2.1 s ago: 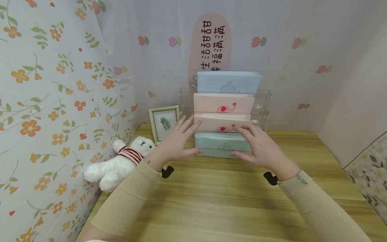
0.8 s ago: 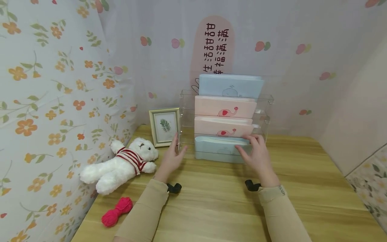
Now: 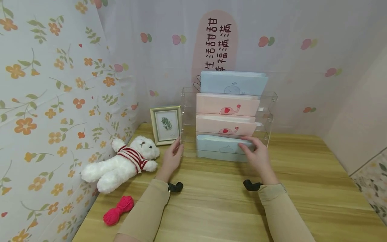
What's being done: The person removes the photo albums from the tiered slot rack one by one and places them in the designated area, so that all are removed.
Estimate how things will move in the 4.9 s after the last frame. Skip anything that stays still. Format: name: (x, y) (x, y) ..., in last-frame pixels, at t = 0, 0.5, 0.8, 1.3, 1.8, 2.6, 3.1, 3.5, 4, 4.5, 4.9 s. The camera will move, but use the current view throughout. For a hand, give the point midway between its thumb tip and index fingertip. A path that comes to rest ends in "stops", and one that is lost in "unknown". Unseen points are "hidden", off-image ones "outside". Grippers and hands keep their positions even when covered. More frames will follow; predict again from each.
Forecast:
blue whale photo album: (225, 148) (225, 148) (225, 148) (228, 142) (254, 133) (317, 139) (312, 152) (301, 158) (298, 157) (295, 161) (296, 164)
right hand: (243, 142) (243, 142) (244, 142) (253, 138) (285, 130) (358, 142) (345, 148) (330, 150) (325, 151) (323, 157) (321, 153)

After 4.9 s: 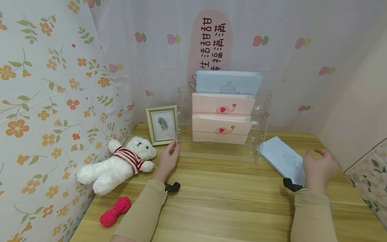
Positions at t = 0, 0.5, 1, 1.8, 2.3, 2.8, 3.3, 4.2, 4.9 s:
pink elephant photo album: (221, 130) (221, 130) (221, 130) (220, 128) (220, 128) (220, 119) (215, 137) (210, 171) (214, 175)
right hand: (316, 150) (262, 135) (250, 125) (236, 121) (237, 122) (242, 115) (238, 131) (230, 159) (231, 161)

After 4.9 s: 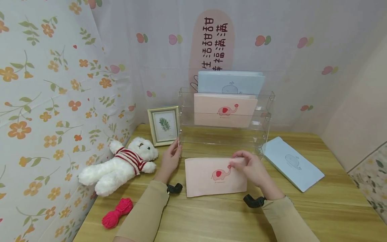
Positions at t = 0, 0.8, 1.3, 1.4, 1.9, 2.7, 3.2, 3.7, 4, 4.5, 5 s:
right hand: (233, 161) (234, 161) (234, 162) (234, 163) (235, 163) (256, 109) (254, 98) (245, 96) (241, 98) stops

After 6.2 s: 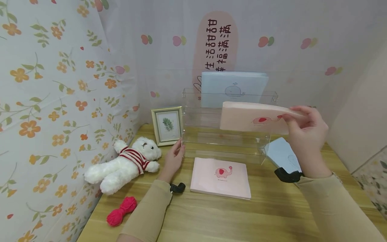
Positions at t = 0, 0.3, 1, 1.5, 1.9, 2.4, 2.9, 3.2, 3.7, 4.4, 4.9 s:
pink elephant photo album: (261, 118) (267, 141) (287, 180) (295, 194) (298, 196) (300, 195) (296, 197) (294, 198) (288, 195) stops
right hand: (289, 111) (296, 135) (315, 179) (327, 189) (327, 188) (326, 183) (319, 181) (316, 183) (318, 182) (272, 119) (269, 76)

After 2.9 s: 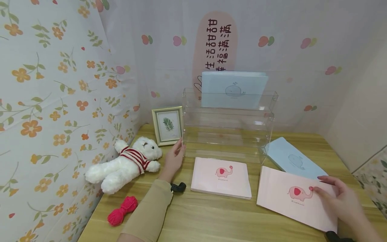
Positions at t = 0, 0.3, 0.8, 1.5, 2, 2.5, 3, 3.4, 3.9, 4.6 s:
blue whale photo album: (234, 90) (234, 90) (234, 90) (234, 90) (234, 90) (234, 90) (234, 91) (234, 91) (234, 90) (239, 71)
right hand: (320, 181) (316, 183) (319, 181) (272, 119) (269, 75) (258, 72) (255, 78) (254, 79) (255, 77) (267, 59)

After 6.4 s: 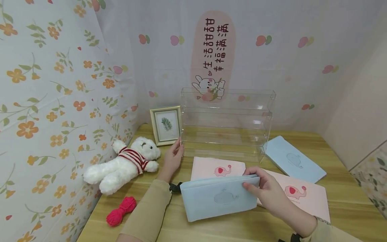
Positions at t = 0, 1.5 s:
blue whale photo album: (220, 197) (223, 213)
right hand: (244, 181) (240, 194)

